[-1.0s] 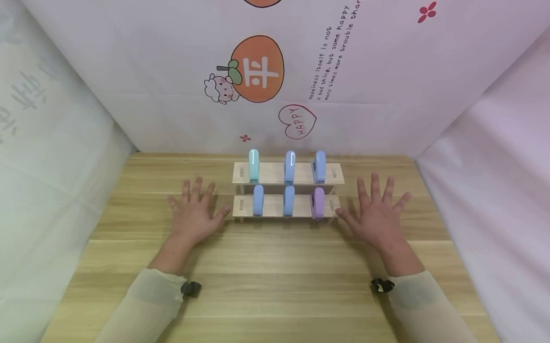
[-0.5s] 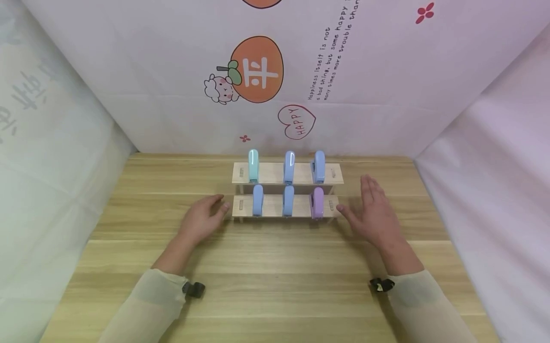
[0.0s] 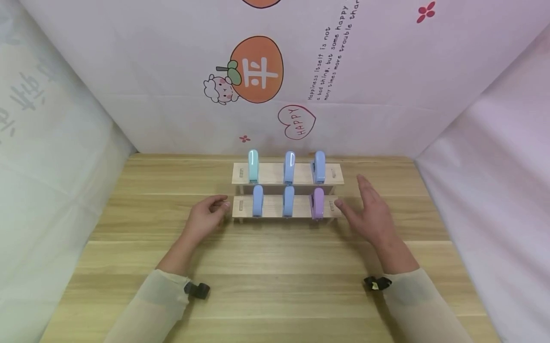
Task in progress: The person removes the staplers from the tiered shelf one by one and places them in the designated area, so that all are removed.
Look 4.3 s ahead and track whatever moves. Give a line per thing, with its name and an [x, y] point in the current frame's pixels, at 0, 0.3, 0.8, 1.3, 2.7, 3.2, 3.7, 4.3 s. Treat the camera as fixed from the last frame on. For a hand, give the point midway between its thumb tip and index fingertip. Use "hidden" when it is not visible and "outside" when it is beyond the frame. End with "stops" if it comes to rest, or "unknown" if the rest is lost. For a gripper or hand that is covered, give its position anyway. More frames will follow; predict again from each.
right hand: [354, 188] [350, 185] [341, 181] [333, 176] [324, 168] [325, 166] [327, 166] [331, 167]

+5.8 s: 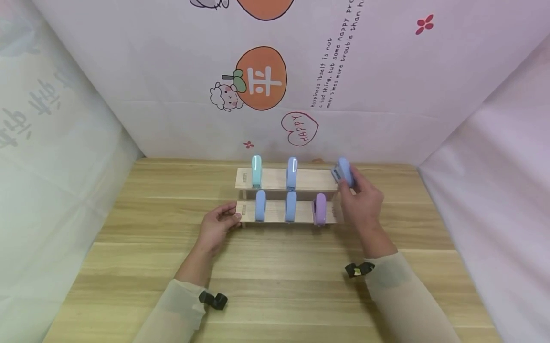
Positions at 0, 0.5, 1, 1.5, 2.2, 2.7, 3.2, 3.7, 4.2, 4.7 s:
light blue stapler: [344, 171] [352, 173] [358, 176] [362, 181] [364, 186] [363, 188] [361, 192] [359, 194] stops
right hand: [352, 173] [361, 174] [366, 177] [370, 181] [371, 187] [370, 189] [369, 192] [368, 195] [365, 196] [363, 199]

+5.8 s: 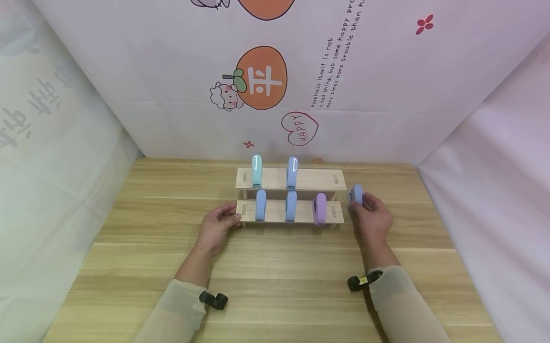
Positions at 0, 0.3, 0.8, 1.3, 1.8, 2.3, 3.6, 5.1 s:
right hand: [364, 199] [367, 196] [369, 192] [369, 185] [368, 182] [363, 181] [349, 178] [338, 177]

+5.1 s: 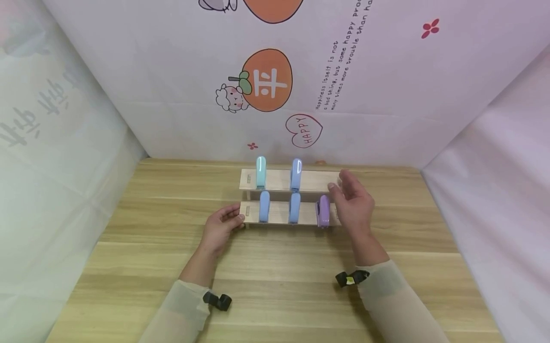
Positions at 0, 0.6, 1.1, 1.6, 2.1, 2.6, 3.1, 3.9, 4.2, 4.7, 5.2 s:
right hand: [342, 179] [339, 179] [334, 177] [328, 178] [321, 178] [315, 178] [307, 178] [300, 175] stops

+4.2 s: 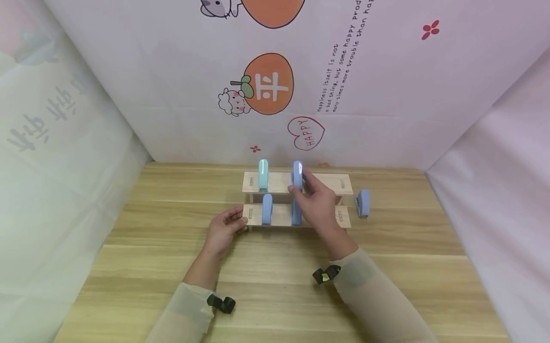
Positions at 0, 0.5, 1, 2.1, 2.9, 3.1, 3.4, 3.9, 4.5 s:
light blue stapler: [297, 175] [296, 175] [295, 175] [302, 176] [314, 174] [317, 175] [321, 175] [326, 176] [332, 178]
right hand: [302, 176] [300, 176] [302, 176] [310, 177] [322, 176] [325, 174] [330, 176] [335, 177] [341, 179]

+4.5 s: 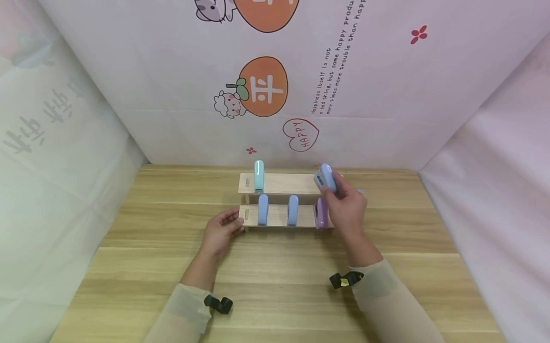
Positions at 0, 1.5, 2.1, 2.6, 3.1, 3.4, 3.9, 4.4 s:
light blue stapler: [327, 178] [344, 182] [354, 186] [365, 188] [372, 190] [375, 192] [377, 195] [378, 197]
right hand: [335, 180] [352, 183] [362, 188] [372, 190] [379, 193] [382, 195] [385, 197] [386, 198]

